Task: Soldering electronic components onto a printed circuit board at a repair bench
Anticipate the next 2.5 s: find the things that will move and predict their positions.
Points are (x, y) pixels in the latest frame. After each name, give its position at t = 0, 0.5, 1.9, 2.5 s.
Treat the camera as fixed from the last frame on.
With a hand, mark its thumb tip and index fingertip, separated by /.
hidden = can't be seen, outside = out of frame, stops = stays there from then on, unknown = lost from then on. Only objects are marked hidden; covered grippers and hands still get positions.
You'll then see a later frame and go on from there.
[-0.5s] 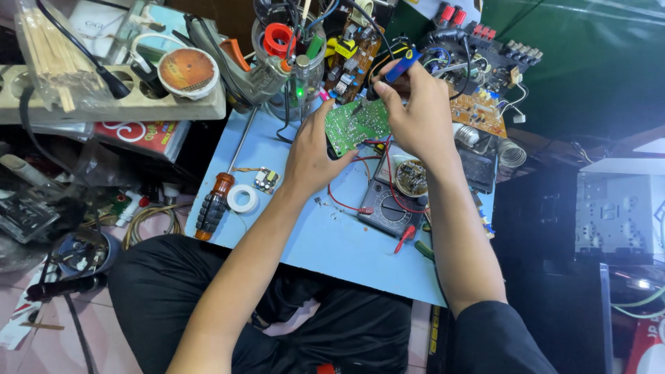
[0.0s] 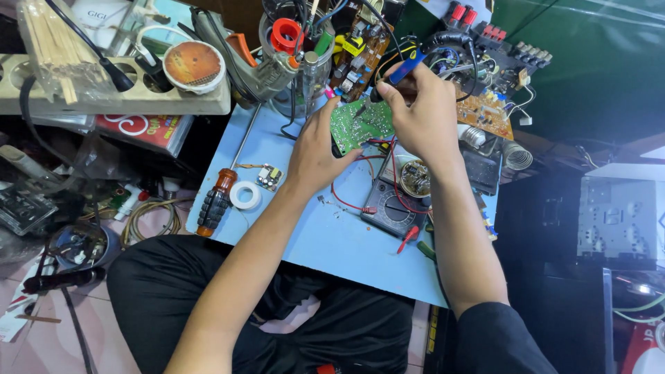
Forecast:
blue-handled soldering iron: (394, 78) (398, 80) (400, 77) (414, 72)
right hand: (382, 84)/(387, 80) (383, 87)/(388, 81) (389, 84)/(394, 79) (402, 77)/(408, 70)

